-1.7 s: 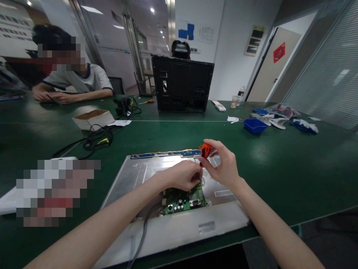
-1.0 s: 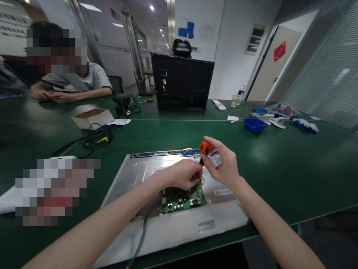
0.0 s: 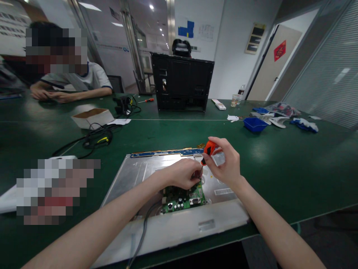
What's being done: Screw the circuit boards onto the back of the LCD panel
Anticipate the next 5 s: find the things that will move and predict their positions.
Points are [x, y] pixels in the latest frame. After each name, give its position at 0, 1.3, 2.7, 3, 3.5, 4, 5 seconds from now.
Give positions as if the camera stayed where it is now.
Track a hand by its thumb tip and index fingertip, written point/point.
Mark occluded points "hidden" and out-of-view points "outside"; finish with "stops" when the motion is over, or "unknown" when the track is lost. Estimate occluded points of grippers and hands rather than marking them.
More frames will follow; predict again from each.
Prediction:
orange and black screwdriver: [208, 151] [205, 152] [207, 155] [209, 154] [206, 154] [211, 153] [220, 152]
left hand: [194, 180]/[196, 181] [192, 179]/[195, 181] [192, 178]/[195, 181] [192, 179]/[195, 181] [193, 179]/[195, 181] [193, 179]/[196, 181] [171, 169]/[171, 172]
right hand: [206, 155]/[207, 140] [202, 156]/[205, 141] [203, 157]/[205, 143] [204, 157]/[207, 142] [202, 157]/[205, 142] [207, 155]/[211, 140] [215, 153]/[220, 139]

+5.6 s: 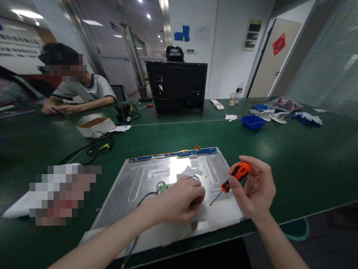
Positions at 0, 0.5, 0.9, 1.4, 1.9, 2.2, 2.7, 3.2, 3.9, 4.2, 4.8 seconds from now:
orange and black screwdriver: [234, 176] [223, 176] [223, 176] [220, 177] [216, 178] [211, 178] [210, 178] [208, 179] stops
right hand: [229, 179]/[240, 159] [219, 178]/[227, 161] [218, 178]/[225, 161] [215, 180]/[223, 162] [212, 182]/[219, 161] [207, 185]/[211, 163] [206, 184]/[209, 164] [205, 184]/[208, 165] [204, 187]/[205, 169] [201, 189]/[203, 169] [205, 187]/[203, 166]

